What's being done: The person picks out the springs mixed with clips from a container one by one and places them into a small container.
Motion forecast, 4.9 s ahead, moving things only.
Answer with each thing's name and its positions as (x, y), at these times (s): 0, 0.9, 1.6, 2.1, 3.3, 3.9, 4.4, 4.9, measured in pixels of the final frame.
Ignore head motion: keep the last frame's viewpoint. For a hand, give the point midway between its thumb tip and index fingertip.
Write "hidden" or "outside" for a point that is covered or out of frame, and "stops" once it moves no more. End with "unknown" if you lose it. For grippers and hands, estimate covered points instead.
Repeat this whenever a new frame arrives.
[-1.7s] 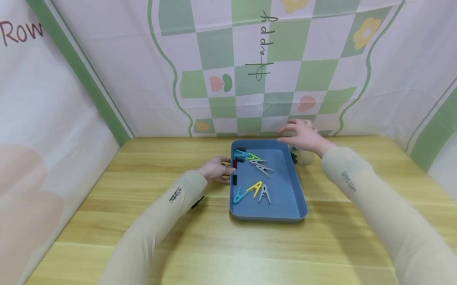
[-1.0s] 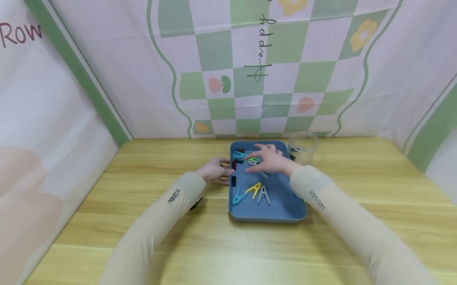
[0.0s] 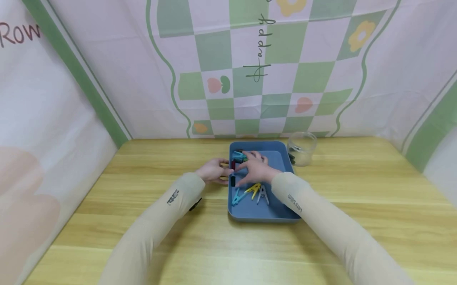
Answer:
small black binder clip: (233, 181) (233, 180) (233, 180) (235, 179) (238, 169) (243, 158) (248, 151) (259, 144)
right hand: (245, 178) (242, 180) (243, 180) (246, 179) (249, 170) (253, 159) (259, 153) (270, 144)

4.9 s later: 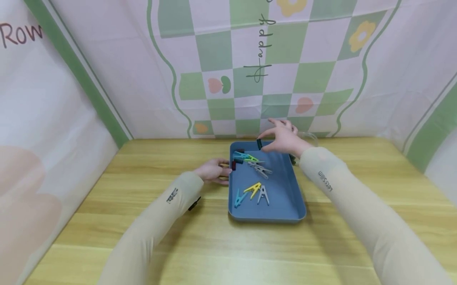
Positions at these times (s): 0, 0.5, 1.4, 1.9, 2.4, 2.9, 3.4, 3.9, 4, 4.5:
small black binder clip: (259, 144) (273, 138) (299, 133) (301, 134) (302, 136) hidden hidden hidden hidden hidden
right hand: (271, 145) (284, 138) (310, 133) (312, 134) (312, 137) (312, 137) (308, 134) (294, 132) (289, 132) (272, 135)

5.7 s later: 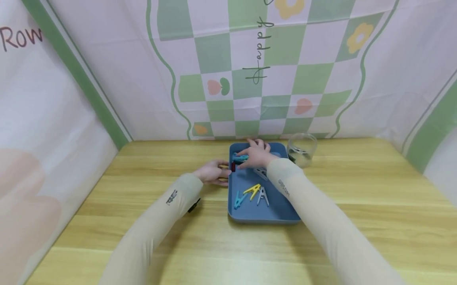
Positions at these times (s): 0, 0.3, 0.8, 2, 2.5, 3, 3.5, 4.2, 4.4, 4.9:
small dark red binder clip: (233, 167) (233, 167) (233, 167) (234, 166) (233, 167) (233, 167) (235, 165) (238, 159) (239, 158) (243, 152)

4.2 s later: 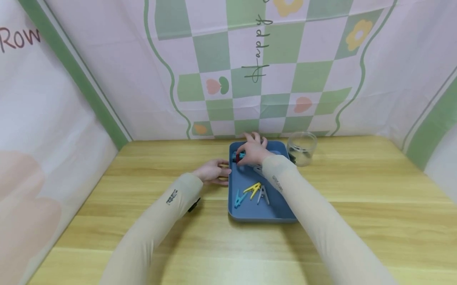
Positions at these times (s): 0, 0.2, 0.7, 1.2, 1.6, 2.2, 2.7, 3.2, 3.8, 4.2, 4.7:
small dark red binder clip: (238, 158) (239, 157) (243, 151) (246, 147) (252, 145) (265, 140) (276, 137) (289, 134) (299, 134) (303, 136) (303, 136)
right hand: (246, 160) (247, 158) (252, 153) (256, 148) (261, 146) (274, 142) (285, 138) (298, 135) (309, 134) (312, 137) (312, 138)

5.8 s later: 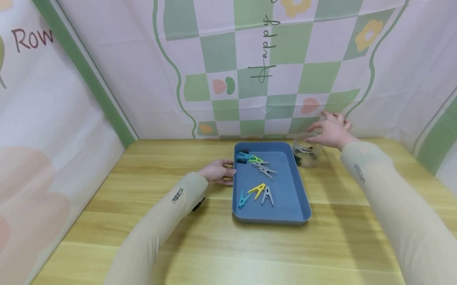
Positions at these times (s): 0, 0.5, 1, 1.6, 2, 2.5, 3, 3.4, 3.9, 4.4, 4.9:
right hand: (317, 136) (310, 133) (296, 134) (277, 140) (268, 144) (260, 150) (255, 156) (253, 160) (253, 163) stops

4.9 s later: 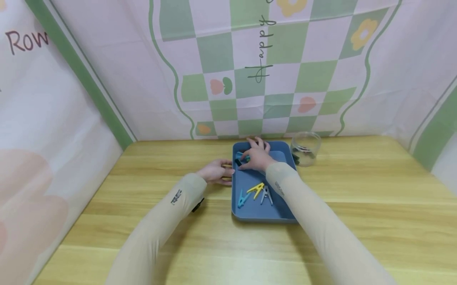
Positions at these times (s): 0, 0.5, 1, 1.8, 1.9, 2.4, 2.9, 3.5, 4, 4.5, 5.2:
small black binder clip: (239, 162) (239, 161) (240, 161) (241, 160) (241, 160) (241, 155) (242, 151) (243, 148) (248, 143) (257, 137) (285, 132)
right hand: (249, 164) (250, 163) (253, 162) (255, 158) (255, 158) (255, 155) (255, 152) (257, 148) (262, 142) (272, 137) (300, 133)

